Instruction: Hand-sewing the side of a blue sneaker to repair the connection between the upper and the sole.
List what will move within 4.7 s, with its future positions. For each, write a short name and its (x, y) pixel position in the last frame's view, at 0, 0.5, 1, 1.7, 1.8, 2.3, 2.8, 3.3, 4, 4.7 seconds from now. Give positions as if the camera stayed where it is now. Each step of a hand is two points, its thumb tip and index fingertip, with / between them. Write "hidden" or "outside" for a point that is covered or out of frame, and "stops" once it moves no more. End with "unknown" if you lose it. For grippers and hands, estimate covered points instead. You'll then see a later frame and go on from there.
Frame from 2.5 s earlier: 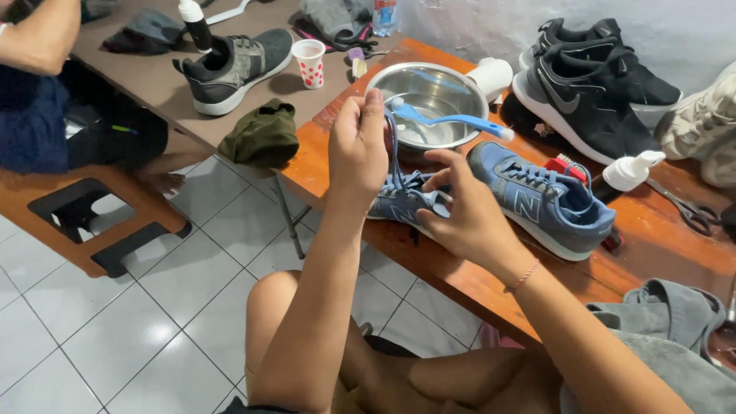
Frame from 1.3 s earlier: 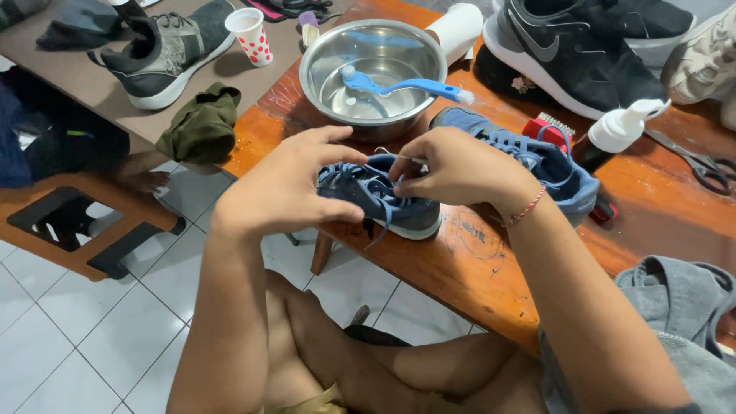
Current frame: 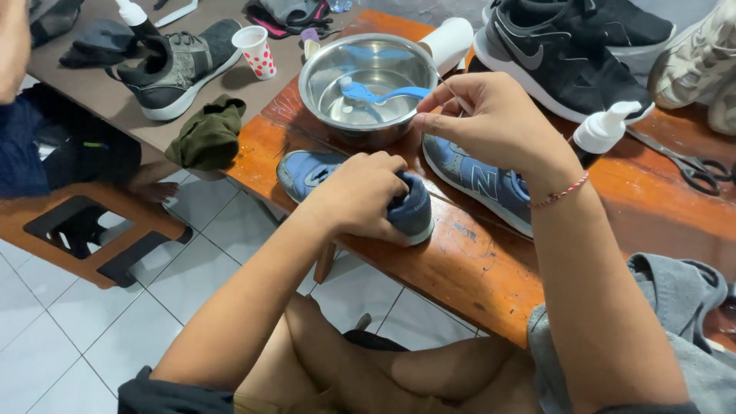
blue New Balance sneaker: (351, 193) (286, 252) (301, 234) (319, 239) (318, 240) (321, 244) stops
thin metal hooked pick tool: (463, 105) (363, 134) (357, 188) (415, 167) (419, 168) (419, 174) (424, 179) (421, 176) (428, 174) (421, 179)
left hand: (408, 244)/(391, 204) (281, 188)/(293, 218) (315, 232)/(287, 172) (338, 198)/(327, 184) (337, 202)/(327, 188) (343, 217)/(329, 189) stops
right hand: (413, 120)/(423, 124) (343, 172)/(335, 138) (323, 202)/(327, 173) (387, 175)/(385, 178) (381, 185)/(385, 190) (372, 192)/(379, 196) (371, 194)/(380, 200) (370, 195)/(377, 199) (378, 187)/(386, 196) (369, 192)/(379, 199)

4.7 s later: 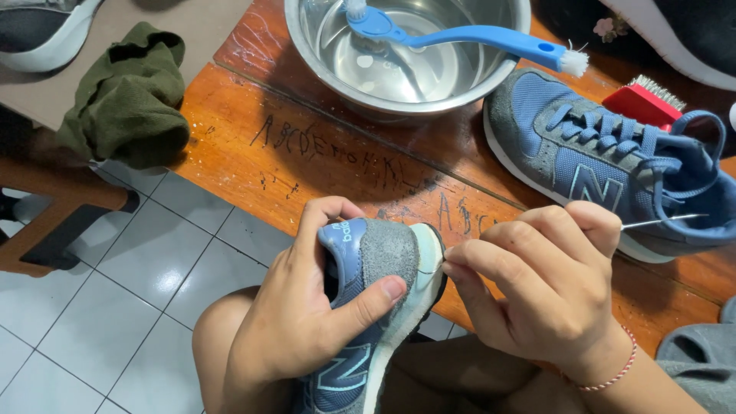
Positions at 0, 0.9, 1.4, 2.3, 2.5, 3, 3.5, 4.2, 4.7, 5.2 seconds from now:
blue New Balance sneaker: (363, 331) (364, 332) (364, 335) (366, 336) (367, 335) (367, 329) (366, 320) (361, 308) stops
thin metal hooked pick tool: (558, 240) (558, 241) (566, 238) (574, 230) (566, 226) (566, 225) (537, 237) (526, 237) stops
left hand: (396, 284)/(358, 219) (395, 289)/(359, 221) (396, 288)/(358, 222) (400, 293)/(359, 223) (401, 296)/(359, 223) (395, 276)/(355, 217) (378, 253)/(343, 211) (365, 236)/(331, 199) (371, 241)/(330, 198) (370, 244)/(330, 198)
right hand: (453, 257)/(464, 258) (454, 261)/(463, 259) (462, 251)/(468, 259) (470, 231)/(479, 242) (463, 233)/(472, 248) (470, 234)/(477, 240) (469, 253)/(454, 267) (458, 247)/(432, 261) (452, 260)/(429, 267) (456, 254)/(428, 264)

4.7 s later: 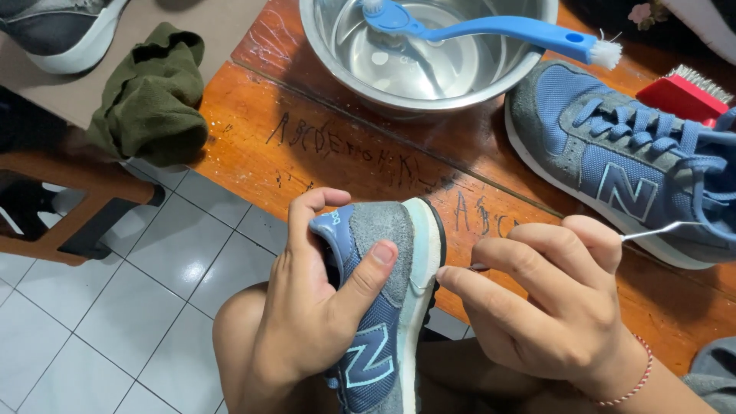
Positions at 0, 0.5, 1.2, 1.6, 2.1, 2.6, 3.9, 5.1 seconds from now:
right hand: (469, 272)/(445, 277) (473, 265)/(444, 274) (478, 265)/(442, 273) (486, 257)/(464, 273) (470, 276)/(444, 283) (466, 278)/(444, 286) (455, 292)/(442, 290) (466, 287)/(445, 285)

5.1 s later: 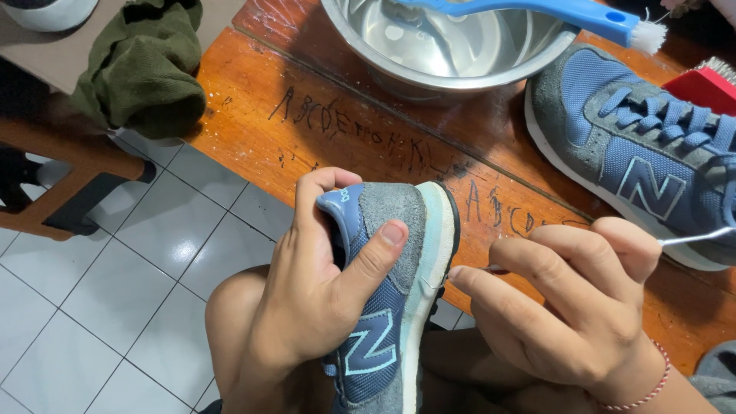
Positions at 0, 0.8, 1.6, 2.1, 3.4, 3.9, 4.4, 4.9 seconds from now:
blue New Balance sneaker: (382, 302) (366, 294) (355, 287) (345, 291) (353, 289) stops
thin metal hooked pick tool: (581, 256) (563, 279) (555, 273) (542, 264) (518, 268) (517, 271) (523, 274) (524, 277)
left hand: (393, 230)/(355, 187) (347, 202)/(342, 175) (318, 188)/(317, 167) (307, 196)/(297, 171) (332, 217)/(300, 178) stops
right hand: (484, 281)/(459, 278) (479, 324)/(452, 310) (470, 310)/(452, 292) (481, 272)/(436, 290) (422, 340)/(427, 317) (418, 340)/(428, 319) (419, 341)/(428, 318) (423, 344)/(432, 324)

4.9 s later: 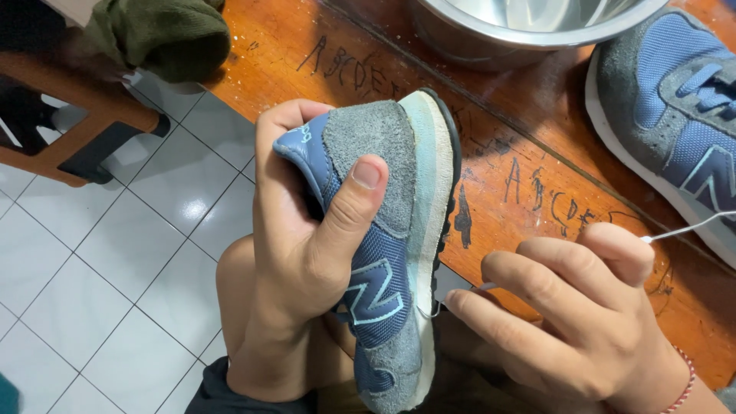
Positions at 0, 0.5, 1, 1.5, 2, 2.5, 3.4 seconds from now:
right hand: (452, 321)/(464, 301) (458, 318)/(460, 292) (466, 325)/(463, 296) (458, 320)/(460, 294) (456, 322)/(467, 300) (467, 316)/(462, 294) (453, 328)/(466, 301)

